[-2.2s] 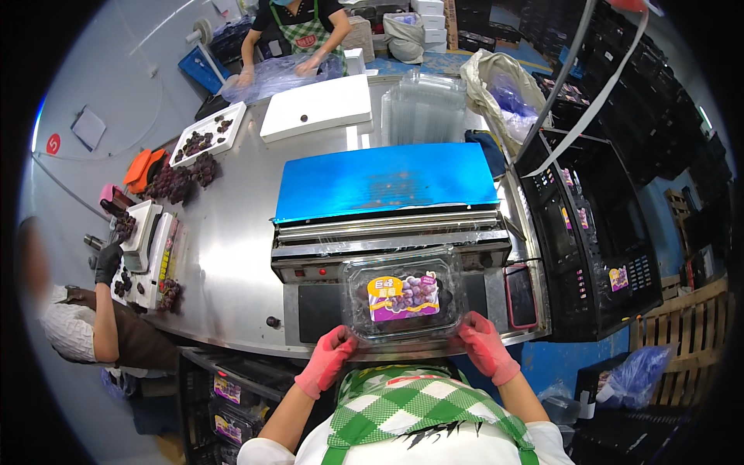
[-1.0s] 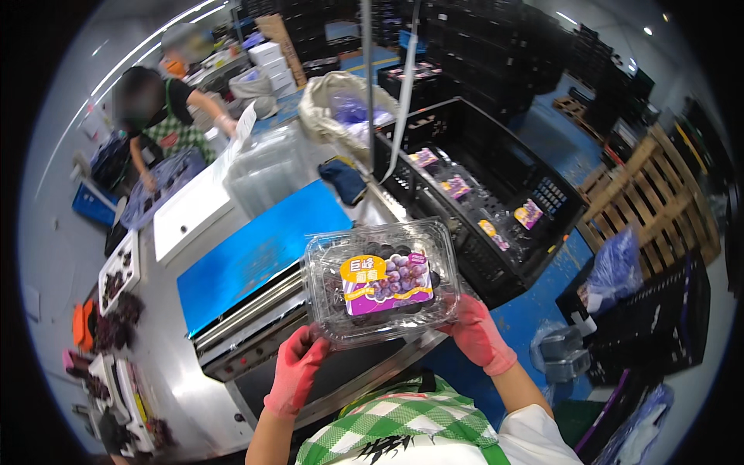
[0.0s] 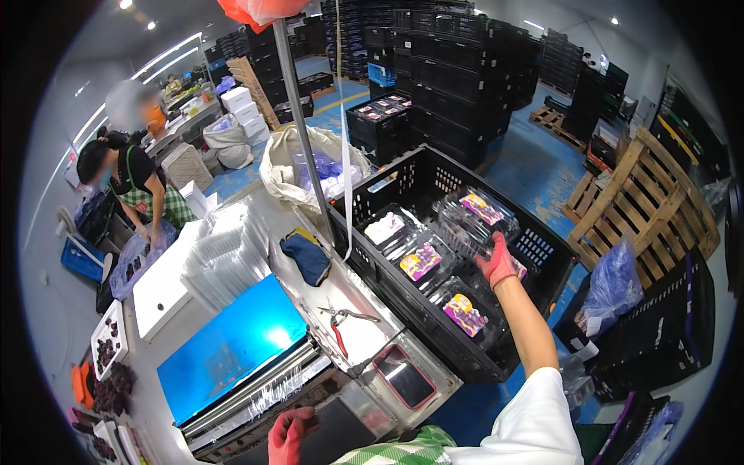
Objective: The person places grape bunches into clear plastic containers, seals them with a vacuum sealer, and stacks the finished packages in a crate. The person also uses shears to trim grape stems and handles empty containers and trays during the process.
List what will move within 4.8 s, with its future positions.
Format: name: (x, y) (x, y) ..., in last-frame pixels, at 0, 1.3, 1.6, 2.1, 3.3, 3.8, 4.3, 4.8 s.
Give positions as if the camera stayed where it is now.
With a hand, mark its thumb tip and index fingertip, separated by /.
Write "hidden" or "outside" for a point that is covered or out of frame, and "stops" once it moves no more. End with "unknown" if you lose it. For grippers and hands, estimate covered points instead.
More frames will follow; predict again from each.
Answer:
left hand: (298, 420)/(310, 413) (313, 453)/(317, 443) outside outside outside outside outside unknown
right hand: (496, 233)/(495, 235) (378, 270)/(367, 265) (298, 449)/(290, 443) outside/(287, 461) outside outside unknown

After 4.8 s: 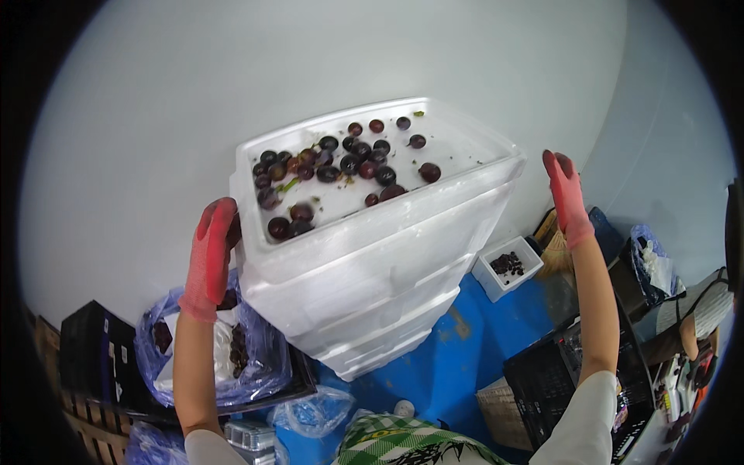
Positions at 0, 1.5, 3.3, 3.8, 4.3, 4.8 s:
white foam tray: (374, 172) (583, 206) (533, 238) (546, 244) (624, 270) (624, 376)
left hand: (220, 206)/(230, 198) (540, 175)/(531, 167) unknown
right hand: (547, 152)/(553, 155) (648, 256)/(637, 257) (529, 256)/(541, 256) (554, 254)/(558, 267) (655, 335)/(649, 332) (580, 404)/(572, 401)

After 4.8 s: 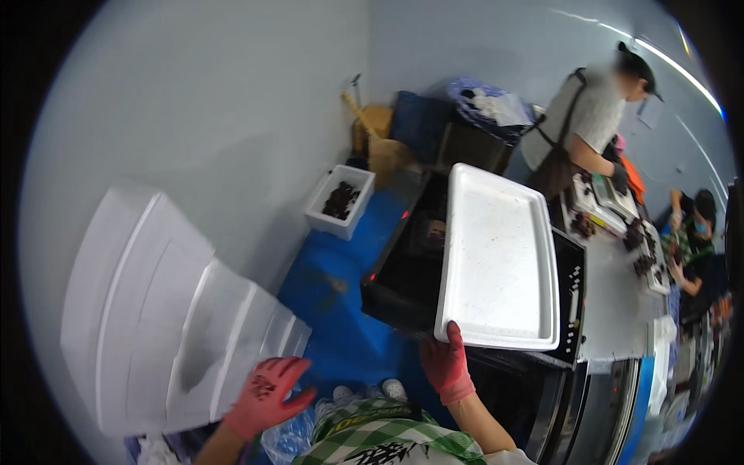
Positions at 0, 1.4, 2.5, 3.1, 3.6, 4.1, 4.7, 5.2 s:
left hand: (312, 395)/(306, 366) outside outside outside outside outside outside outside
right hand: (452, 327)/(442, 328) outside outside outside outside outside outside outside

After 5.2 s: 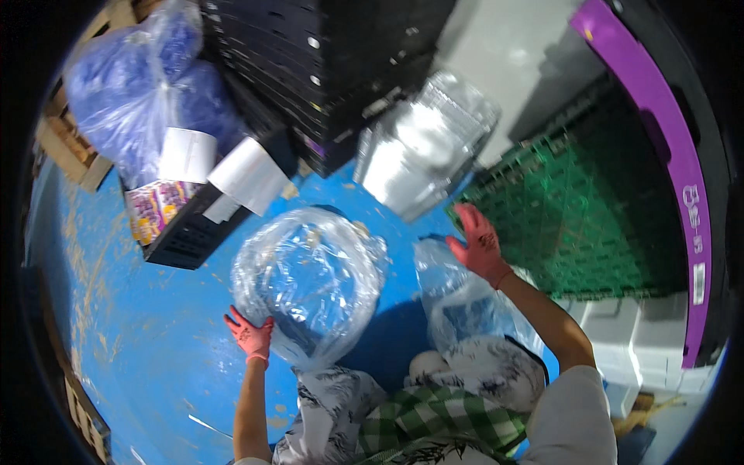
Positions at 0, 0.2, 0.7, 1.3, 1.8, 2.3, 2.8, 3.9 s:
clear plastic bag with rolled rim: (308, 285) (308, 285) (320, 282) (319, 277) (302, 284) (296, 295) (273, 305) (245, 291)
crumpled clear plastic bag: (471, 300) (471, 300) (434, 267) (306, 283) (326, 295) (319, 304) (266, 304) (267, 280)
left hand: (270, 320)/(231, 305) (262, 322)/(236, 305) (273, 318)/(241, 304) (272, 322)/(256, 314) (309, 328)/(302, 306) (285, 325)/(281, 313) (280, 330)/(273, 313) (188, 375)/(170, 354)
right hand: (452, 243)/(461, 207) (467, 312)/(480, 265) (451, 256)/(442, 238) (312, 317)/(304, 300) (305, 342)/(300, 332) (384, 302)/(384, 262) (295, 347)/(290, 342) (396, 262)/(365, 221)

